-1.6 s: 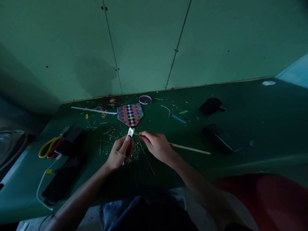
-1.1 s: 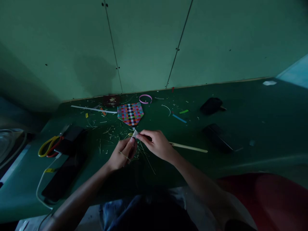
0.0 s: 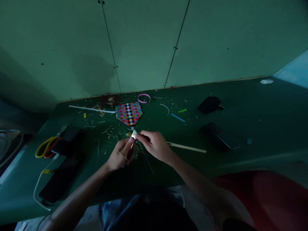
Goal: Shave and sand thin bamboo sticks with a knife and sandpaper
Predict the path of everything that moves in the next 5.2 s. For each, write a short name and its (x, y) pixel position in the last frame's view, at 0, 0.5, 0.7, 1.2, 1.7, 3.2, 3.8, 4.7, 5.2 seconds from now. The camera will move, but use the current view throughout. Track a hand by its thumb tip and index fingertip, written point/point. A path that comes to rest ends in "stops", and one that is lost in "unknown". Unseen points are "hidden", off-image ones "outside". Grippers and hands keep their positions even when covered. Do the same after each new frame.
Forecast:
thin bamboo stick: (170, 144) (170, 144) (171, 145) (170, 145) (171, 144) (140, 151) (142, 160) (136, 154) (143, 128)
utility knife: (131, 147) (128, 148) (129, 147) (130, 147) (119, 141) (107, 135) (107, 136) (116, 142) (116, 139)
left hand: (133, 138)/(134, 151) (132, 138)/(133, 151) (132, 138)/(133, 151) (133, 138)/(133, 152) (122, 131)/(126, 139) (118, 128)/(117, 126) (117, 128)/(116, 125) (123, 132)/(126, 141) (124, 132)/(125, 129)
right hand: (136, 134)/(138, 142) (135, 135)/(145, 144) (135, 135)/(141, 143) (136, 134)/(142, 144) (135, 135)/(143, 143) (133, 147)/(127, 147) (132, 153)/(124, 150) (141, 135)/(141, 132) (147, 130)/(152, 131)

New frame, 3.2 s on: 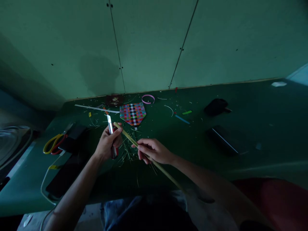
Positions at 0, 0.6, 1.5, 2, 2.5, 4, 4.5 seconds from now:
thin bamboo stick: (143, 151) (145, 161) (140, 154) (147, 129) (139, 142) (137, 129) (137, 131)
utility knife: (112, 135) (111, 135) (120, 141) (120, 139) (117, 138) (132, 150) (131, 152)
left hand: (122, 128)/(121, 126) (121, 128)/(120, 125) (127, 132)/(130, 141) (128, 132)/(129, 129) (127, 129)/(124, 133) (138, 140)/(138, 147) (138, 140)/(140, 151)
right hand: (137, 147)/(131, 148) (135, 153)/(128, 149) (145, 135)/(145, 133) (151, 131)/(156, 132) (138, 150)/(144, 146) (141, 140)/(135, 133) (140, 140)/(136, 131)

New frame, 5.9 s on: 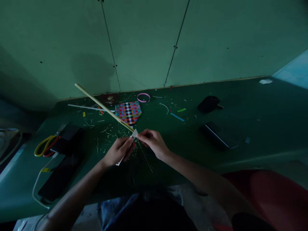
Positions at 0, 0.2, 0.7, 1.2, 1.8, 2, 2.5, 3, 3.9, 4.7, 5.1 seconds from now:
thin bamboo stick: (127, 126) (127, 126) (124, 125) (121, 124) (126, 133) (131, 125) (130, 131) stops
utility knife: (127, 148) (127, 147) (120, 143) (118, 140) (126, 147) (123, 142) (127, 148) stops
left hand: (133, 137)/(134, 148) (133, 137)/(134, 147) (126, 132)/(127, 141) (123, 132)/(125, 140) (132, 136)/(132, 140) (129, 133)/(129, 134) (133, 138)/(131, 150) stops
right hand: (136, 135)/(140, 138) (136, 134)/(143, 139) (136, 133)/(146, 140) (137, 134)/(146, 138) (132, 141)/(130, 137) (134, 134)/(130, 135) (134, 138)/(130, 139) (135, 137)/(137, 140) (135, 136)/(143, 145) (136, 137)/(137, 143) (135, 136)/(136, 142)

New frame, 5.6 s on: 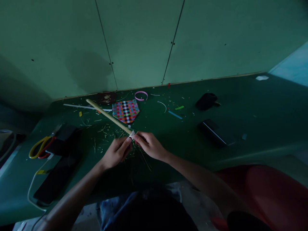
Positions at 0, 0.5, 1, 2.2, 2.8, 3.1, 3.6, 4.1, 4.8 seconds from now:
utility knife: (126, 146) (126, 147) (125, 147) (125, 148) (118, 144) (124, 146) (127, 148) (125, 147) (125, 146)
left hand: (131, 138)/(130, 151) (131, 138)/(129, 152) (131, 138)/(129, 150) (131, 140)/(128, 154) (119, 132)/(123, 142) (128, 137)/(129, 149) (133, 140)/(131, 153) (130, 137)/(129, 151) (130, 138)/(129, 151)
right hand: (133, 136)/(138, 144) (132, 136)/(134, 143) (133, 135)/(138, 145) (132, 139)/(136, 145) (135, 134)/(136, 136) (136, 135)/(134, 135) (134, 139)/(130, 135) (132, 138)/(126, 135) (132, 139)/(128, 139)

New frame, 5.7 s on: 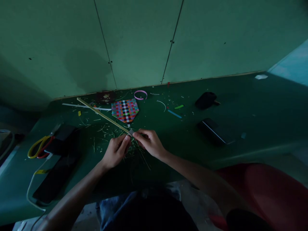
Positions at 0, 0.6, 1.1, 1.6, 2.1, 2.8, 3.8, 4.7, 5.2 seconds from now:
thin bamboo stick: (122, 128) (123, 128) (123, 128) (137, 124) (134, 124) (135, 128) (125, 128) (124, 128) (126, 126)
utility knife: (125, 145) (124, 144) (122, 142) (116, 139) (122, 142) (124, 144) (125, 147) (125, 146) (104, 134)
left hand: (130, 136)/(129, 147) (130, 136)/(130, 147) (128, 135)/(127, 146) (121, 129)/(123, 139) (126, 133)/(128, 144) (129, 135)/(129, 146) (130, 138)/(129, 151) (130, 138)/(129, 148) (105, 126)/(111, 134)
right hand: (133, 133)/(134, 141) (133, 132)/(139, 142) (133, 132)/(138, 140) (139, 126)/(135, 132) (137, 130)/(129, 129) (138, 132)/(131, 129) (133, 136)/(128, 133) (133, 135)/(135, 139) (134, 133)/(135, 138)

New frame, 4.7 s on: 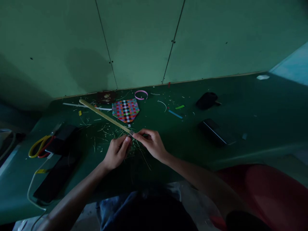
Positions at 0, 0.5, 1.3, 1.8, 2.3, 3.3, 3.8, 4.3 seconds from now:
thin bamboo stick: (124, 128) (126, 126) (131, 125) (129, 129) (127, 128) stops
utility knife: (125, 146) (105, 134) (118, 138) (127, 145) stops
left hand: (130, 138)/(130, 148) (106, 125)/(112, 134) (128, 134)/(127, 137) (132, 138)/(132, 149) stops
right hand: (134, 135)/(135, 139) (135, 133)/(135, 138) (136, 132)/(132, 133) (135, 134)/(130, 133) (133, 136)/(127, 135) (134, 135)/(125, 135) (135, 134)/(129, 138) (134, 133)/(140, 144)

